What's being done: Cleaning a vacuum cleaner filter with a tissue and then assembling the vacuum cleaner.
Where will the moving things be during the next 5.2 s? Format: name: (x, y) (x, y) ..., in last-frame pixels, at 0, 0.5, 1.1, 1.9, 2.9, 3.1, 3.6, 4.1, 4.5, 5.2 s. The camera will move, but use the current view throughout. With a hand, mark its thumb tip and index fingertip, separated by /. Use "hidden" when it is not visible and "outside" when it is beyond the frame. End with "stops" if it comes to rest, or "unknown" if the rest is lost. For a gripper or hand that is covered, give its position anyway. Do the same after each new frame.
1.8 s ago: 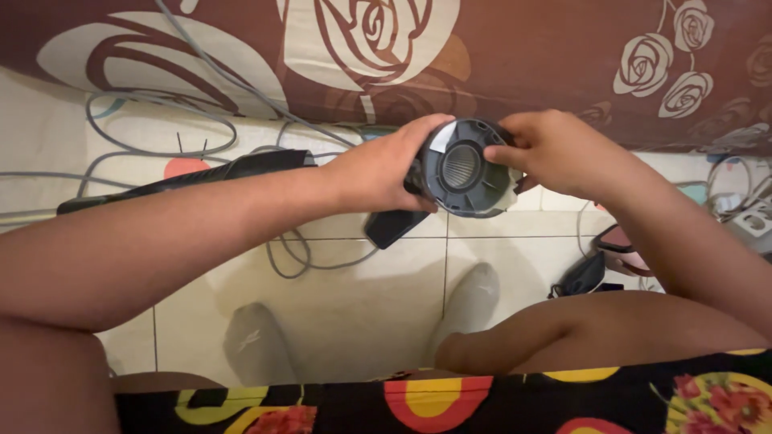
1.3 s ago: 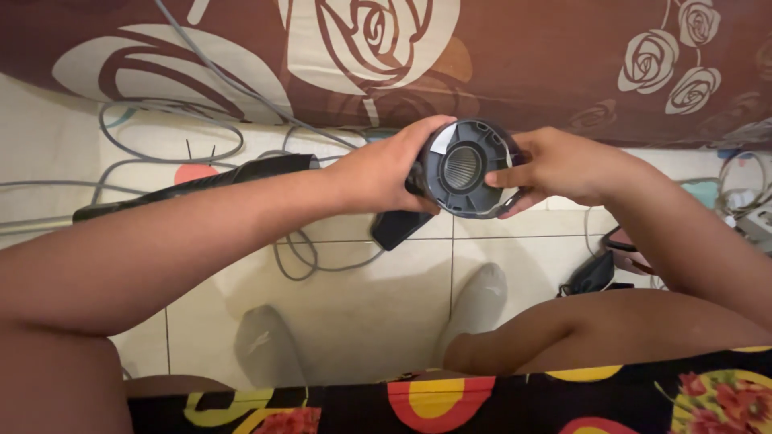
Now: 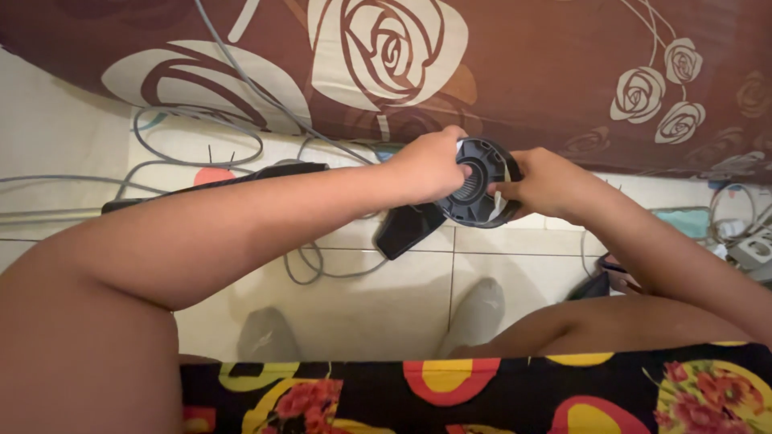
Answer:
vacuum dust cup with floor nozzle: (475, 184) (464, 182) (459, 152) (374, 191) (376, 195) (376, 195) (371, 197) (370, 201) (373, 206) (381, 212)
black vacuum motor body with long handle: (277, 172) (277, 172) (277, 172) (271, 186) (273, 192) (273, 193) (279, 194) (284, 197) (286, 202) (300, 213)
left hand: (470, 173)/(462, 145) (364, 76)/(349, 18) (231, 255)/(243, 154) (270, 223)/(228, 187) (264, 219)/(223, 207) (263, 221)/(219, 208) (267, 222)/(224, 210) (273, 224)/(232, 214) (275, 237)/(239, 223) (287, 247)/(245, 231)
right hand: (491, 191)/(484, 184) (510, 265)/(489, 196) (420, 207)/(422, 187) (396, 240)/(379, 162) (400, 231)/(378, 162) (402, 230)/(383, 165) (393, 235)/(377, 165) (388, 238)/(369, 167) (393, 241)/(366, 174) (400, 246)/(371, 176)

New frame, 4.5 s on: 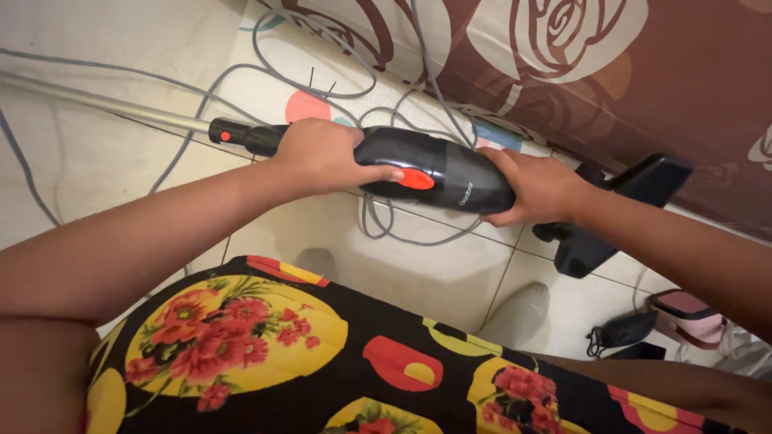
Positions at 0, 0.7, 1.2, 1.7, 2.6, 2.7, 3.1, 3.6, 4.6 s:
vacuum dust cup with floor nozzle: (478, 183) (488, 191) (479, 194) (474, 189) (470, 183) (475, 183) (505, 195) (543, 182) outside
black vacuum motor body with long handle: (372, 157) (384, 170) (384, 168) (385, 162) (364, 146) (364, 147) (391, 156) (469, 93) outside
grey power cord with plug: (376, 217) (376, 217) (376, 217) (376, 217) (376, 217) (376, 217) (376, 217) (376, 217) outside
left hand: (396, 184)/(347, 161) (409, 197)/(354, 170) (415, 200)/(360, 167) (429, 202)/(367, 163) (204, 113)/(201, 84) (187, 95)/(170, 90) (182, 79)/(184, 73) outside outside
right hand: (488, 222)/(480, 151) (497, 229)/(490, 154) (486, 236)/(485, 163) (485, 230)/(484, 157) (488, 223)/(479, 144) (504, 228)/(496, 150) (512, 230)/(521, 183) (547, 191)/(531, 109) outside

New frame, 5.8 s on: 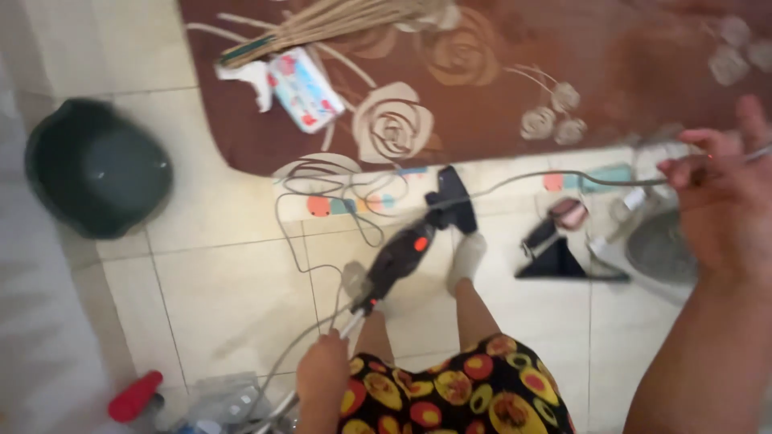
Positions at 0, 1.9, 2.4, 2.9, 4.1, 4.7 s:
vacuum dust cup with floor nozzle: (432, 223) hidden (444, 213) hidden (723, 222) (734, 226)
black vacuum motor body with long handle: (396, 259) hidden (411, 231) hidden (726, 200) (735, 205)
grey power cord with plug: (567, 176) hidden (580, 211) (554, 217) (535, 232) (572, 222)

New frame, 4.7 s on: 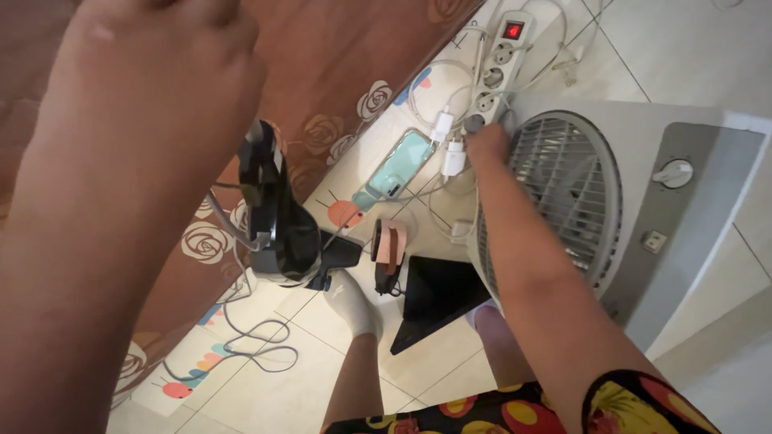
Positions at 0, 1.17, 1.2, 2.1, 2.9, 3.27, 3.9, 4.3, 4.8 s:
vacuum dust cup with floor nozzle: (304, 258) (299, 266) (299, 266) (314, 250) (315, 246) (320, 243) (326, 240) (329, 236) (330, 235)
black vacuum motor body with long handle: (277, 217) (273, 221) (274, 220) (294, 203) (300, 200) (305, 198) (311, 194) (315, 191) (318, 192)
grey power cord with plug: (474, 125) (452, 117) (452, 116) (456, 103) (457, 100) (464, 96) (476, 106) (495, 100) (493, 96)
left hand: (187, 77)/(192, 81) (200, 74)/(200, 62) (196, 75)/(200, 64) (337, 258)/(339, 253) (289, 292)/(295, 286) (287, 303)/(293, 298) (331, 251)/(336, 247) (345, 238)/(352, 235) (349, 240)/(354, 236)
right hand: (461, 133)/(477, 136) (457, 118)/(467, 126) (457, 118)/(467, 125) (461, 104)/(461, 107) (465, 104)/(467, 106) (476, 98)/(478, 98) (489, 114)/(484, 100) (497, 105)/(498, 102) (495, 99)/(506, 100)

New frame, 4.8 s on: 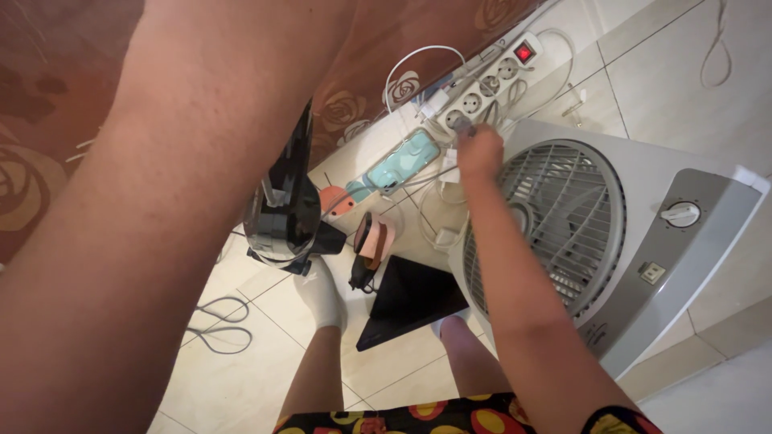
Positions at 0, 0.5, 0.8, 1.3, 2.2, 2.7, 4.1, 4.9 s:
vacuum dust cup with floor nozzle: (293, 248) (297, 249) (298, 249) (300, 258) (266, 256) (159, 295) (148, 384) outside
black vacuum motor body with long handle: (283, 203) (288, 205) (289, 204) (291, 218) (252, 217) (99, 324) outside outside
grey power cord with plug: (462, 124) (461, 123) (465, 122) (462, 124) (111, 376) stops
left hand: (314, 255)/(319, 251) (317, 258)/(321, 255) (318, 258)/(321, 254) (319, 261)/(321, 258) (284, 177)/(277, 166) outside outside outside
right hand: (464, 127)/(473, 129) (462, 125)/(470, 127) (466, 122)/(471, 129) (464, 124)/(471, 122) (442, 121)/(473, 100) (354, 277)/(356, 269) unknown

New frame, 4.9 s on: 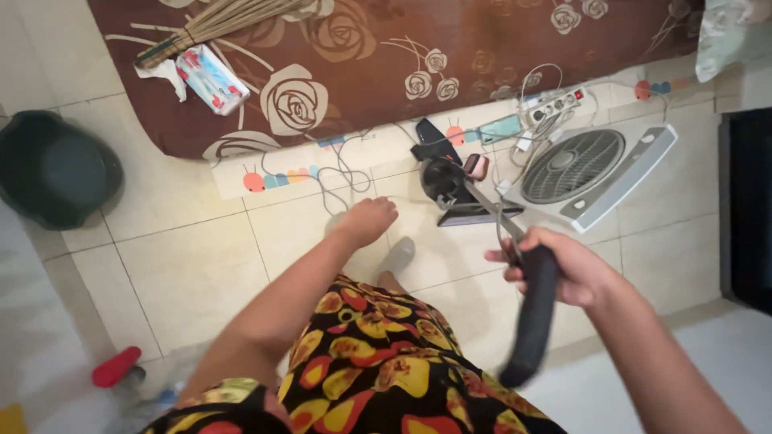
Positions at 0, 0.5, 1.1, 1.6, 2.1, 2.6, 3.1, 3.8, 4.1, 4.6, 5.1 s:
vacuum dust cup with floor nozzle: (438, 159) (394, 167) (410, 188) (423, 216) (423, 216) (423, 216) (423, 216) (423, 216) (423, 216) (430, 217) (443, 217)
black vacuum motor body with long handle: (443, 181) (406, 195) (444, 209) (434, 166) (448, 202) (410, 222) (398, 219) (442, 227) (452, 244) (457, 272) (461, 278)
grey power cord with plug: (344, 187) (342, 184) (347, 186) (348, 181) (341, 160) stops
left hand: (388, 221)/(388, 220) (392, 227)/(397, 224) (385, 245)/(384, 245) (382, 210)/(383, 213) (367, 209)/(371, 214) (407, 208)/(410, 225) (413, 230)/(417, 244) (453, 252)/(449, 253) (452, 263)/(453, 262) (426, 213)/(432, 207) (436, 216)/(457, 210)
right hand: (522, 241)/(509, 245) (482, 337)/(481, 353) outside/(655, 398) outside/(676, 412) outside/(631, 431) outside (470, 403)/(492, 366) (440, 232)/(438, 251) (453, 240)/(446, 255) (456, 274)/(450, 287) (460, 283)/(452, 293)

